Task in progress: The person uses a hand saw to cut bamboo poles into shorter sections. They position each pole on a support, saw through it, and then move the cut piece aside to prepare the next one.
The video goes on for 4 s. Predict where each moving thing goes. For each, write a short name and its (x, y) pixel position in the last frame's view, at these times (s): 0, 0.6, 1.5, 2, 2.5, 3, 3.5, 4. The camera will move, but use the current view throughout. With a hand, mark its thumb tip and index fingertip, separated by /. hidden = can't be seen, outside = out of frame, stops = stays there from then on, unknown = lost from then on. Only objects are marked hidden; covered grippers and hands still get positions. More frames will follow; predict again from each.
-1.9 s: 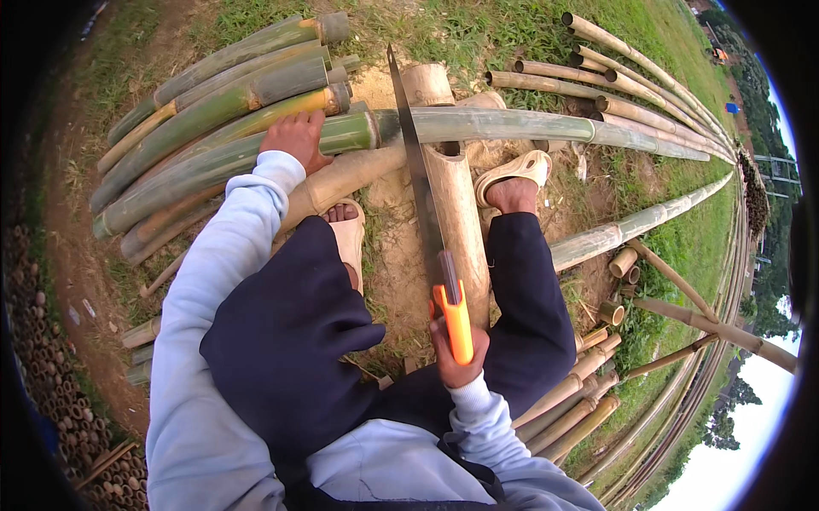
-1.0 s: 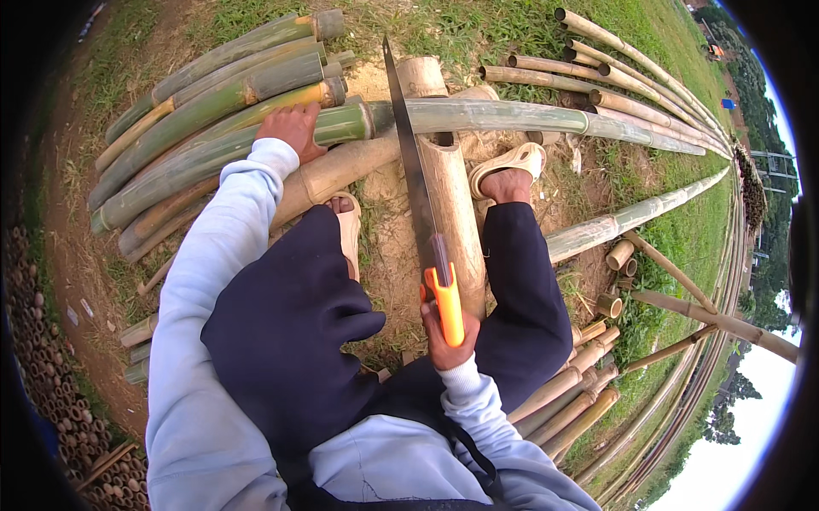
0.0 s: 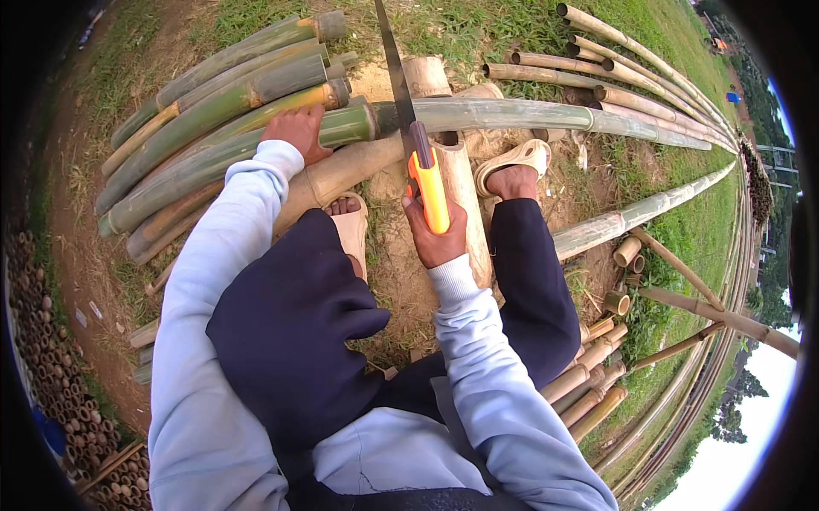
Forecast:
hand saw with orange handle: (408, 118) (408, 134) (408, 132) (411, 130) (421, 206) (426, 224) (428, 254) (424, 231)
left hand: (326, 150)/(312, 114) (323, 145)/(310, 112) (331, 113)/(312, 115) (331, 109)/(314, 114) (327, 118)/(313, 121) stops
right hand: (410, 208)/(413, 214) (415, 234)/(418, 239) (406, 221)/(411, 224) (413, 227)/(417, 232) (424, 292)/(428, 290) (428, 302)/(432, 291) (431, 338)/(432, 326) (425, 314)/(430, 298)

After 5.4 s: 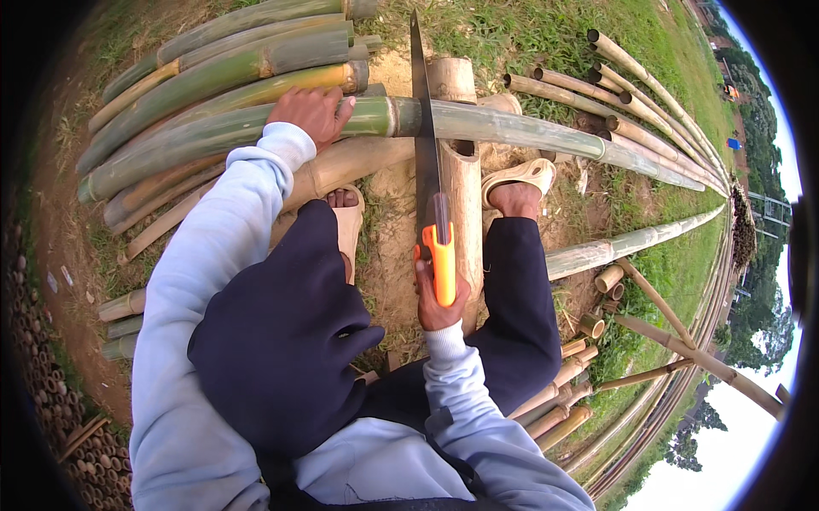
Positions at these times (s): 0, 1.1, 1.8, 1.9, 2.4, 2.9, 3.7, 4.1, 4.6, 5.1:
hand saw with orange handle: (429, 174) (434, 133) (436, 260) (436, 240) (432, 267) (430, 247) (428, 202) (431, 259) (427, 198) (428, 132)
right hand: (419, 263)/(421, 251) (421, 227)/(425, 223) (430, 350)/(436, 328) (431, 330)/(435, 312) (428, 351)/(433, 332) (419, 336)/(425, 322) (424, 294)/(428, 285) (424, 346)/(428, 332) (420, 289)/(423, 279) (418, 228)/(420, 233)

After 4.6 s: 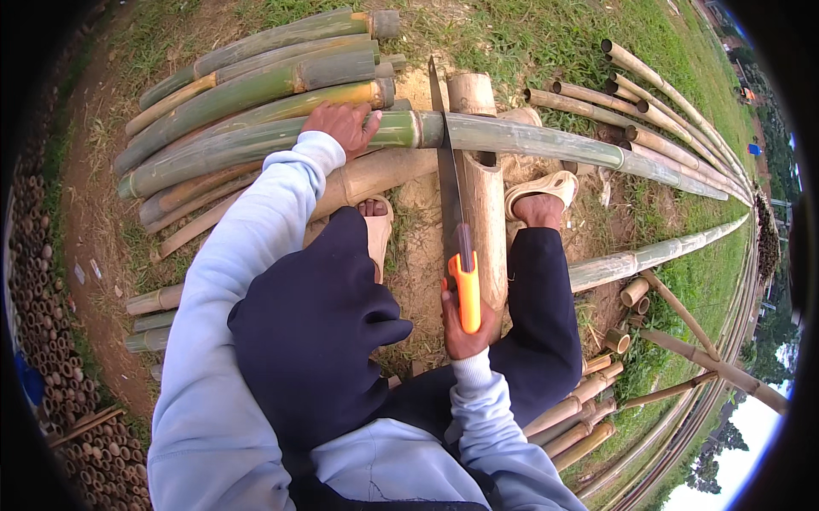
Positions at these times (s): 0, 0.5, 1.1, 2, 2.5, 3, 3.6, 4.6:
hand saw with orange handle: (452, 207) (451, 143) (450, 165) (446, 187) (468, 199) (527, 214) (503, 226) (557, 272)
green bamboo section: (274, 137) (279, 132) (281, 132) (280, 135) (277, 160) (207, 256) (208, 308) (205, 308)
left hand: (378, 110)/(363, 109) (380, 111)/(363, 111) (377, 113)/(360, 113) (379, 113)/(362, 115) (368, 131)/(349, 140) (256, 219)/(253, 226) (256, 293)/(253, 280) (275, 179)/(260, 172)
right hand: (445, 294)/(447, 284) (443, 235)/(445, 240) (440, 257)/(443, 261) (435, 270)/(438, 278) (460, 297)/(466, 284) (508, 317)/(505, 316) (496, 331)/(494, 326) (534, 353)/(525, 360)

